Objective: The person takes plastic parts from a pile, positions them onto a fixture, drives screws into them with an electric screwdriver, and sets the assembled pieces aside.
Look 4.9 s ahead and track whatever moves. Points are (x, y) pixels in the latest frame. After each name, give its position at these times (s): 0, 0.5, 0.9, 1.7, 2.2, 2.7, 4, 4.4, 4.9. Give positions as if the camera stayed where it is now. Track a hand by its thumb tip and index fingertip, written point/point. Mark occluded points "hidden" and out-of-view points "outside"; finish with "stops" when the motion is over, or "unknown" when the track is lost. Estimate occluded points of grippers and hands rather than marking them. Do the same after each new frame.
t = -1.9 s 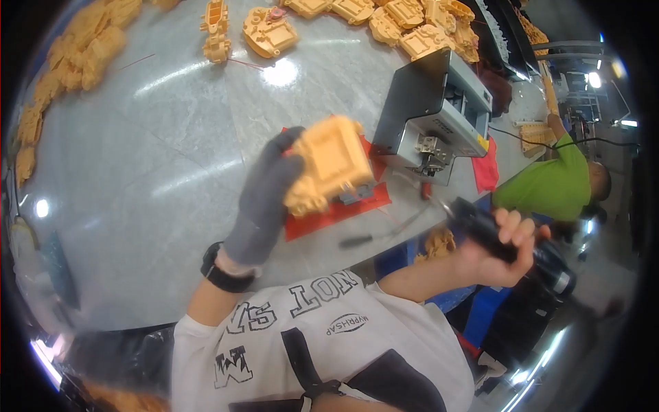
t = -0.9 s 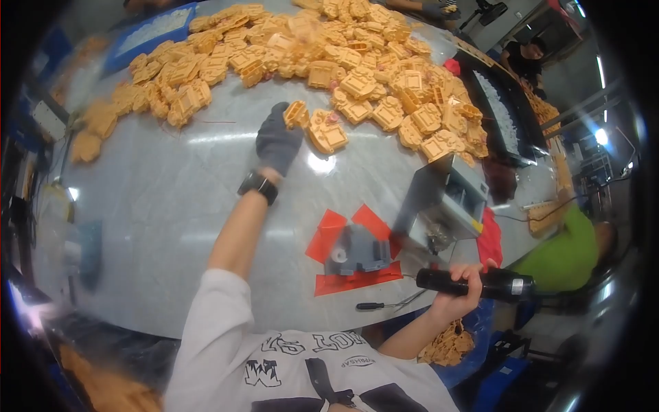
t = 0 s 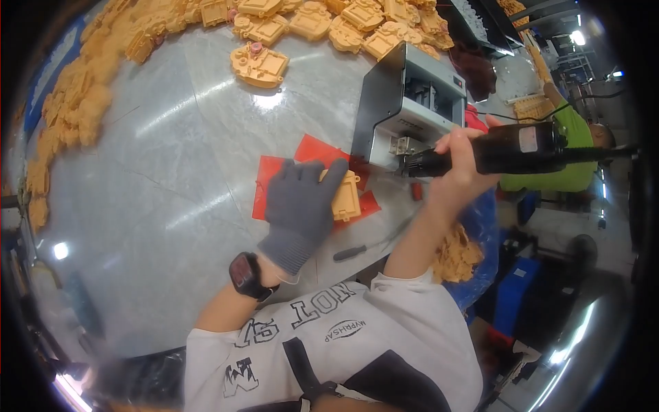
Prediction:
black electric screwdriver: (489, 151) (491, 156) (468, 232) (475, 178) (423, 227) (414, 215) (446, 241) (369, 253) (350, 256)
orange plastic housing: (338, 195) (328, 195) (317, 197) stops
left hand: (324, 197)/(341, 161) (314, 182)/(327, 152) (309, 232)/(296, 189) (307, 231)/(293, 189) (307, 233)/(293, 189) (307, 231)/(293, 189) (307, 231)/(293, 188) (304, 232)/(290, 188) (302, 234)/(289, 190)
right hand: (455, 131)/(485, 115) (462, 137)/(488, 119) (444, 226)/(477, 181) (446, 164)/(473, 139) (373, 216)/(417, 175) (366, 208)/(410, 169) (421, 241)/(458, 201) (308, 246)/(343, 214) (291, 242)/(329, 216)

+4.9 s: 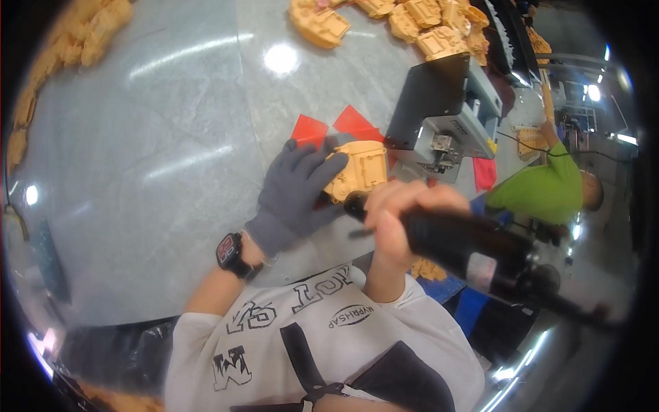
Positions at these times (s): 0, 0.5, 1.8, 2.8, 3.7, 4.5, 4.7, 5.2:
black electric screwdriver: (445, 237) (522, 175) (465, 134) (520, 224) (496, 234) (508, 201) (509, 211) (507, 232)
orange plastic housing with pink piece: (318, 23) (318, 23) (318, 23) (318, 23) (368, 232) (342, 238) (338, 243) (377, 168)
left hand: (337, 207)/(341, 158) (342, 208)/(343, 158) (337, 204)/(331, 146) unknown
right hand: (375, 215)/(430, 196) (504, 151)/(526, 146) (395, 118)/(434, 91) (531, 218)/(543, 202) (502, 225)/(512, 218) (505, 182)/(518, 170) (509, 194)/(520, 183) (515, 223)/(524, 218)

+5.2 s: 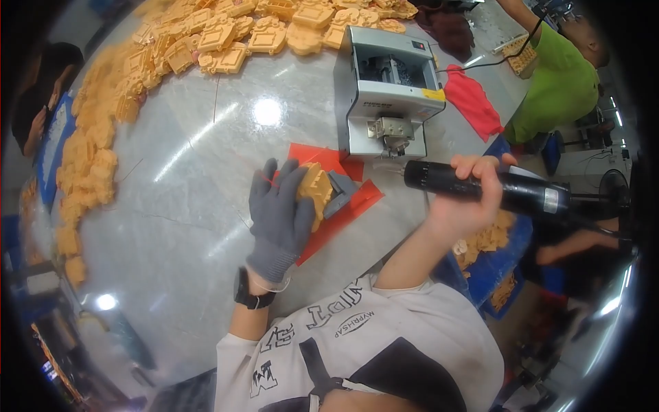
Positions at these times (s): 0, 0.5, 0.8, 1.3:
black electric screwdriver: (486, 185) (481, 186) (495, 198) (522, 157)
orange plastic housing with pink piece: (313, 193) (317, 198) (345, 201) (314, 199)
left hand: (300, 199)/(302, 171) (292, 193)/(291, 164) (312, 226)/(274, 166) (285, 224)/(263, 196)
right hand: (487, 172)/(505, 155) (479, 167)/(496, 147) (489, 184)/(505, 162) (501, 133)/(522, 111)

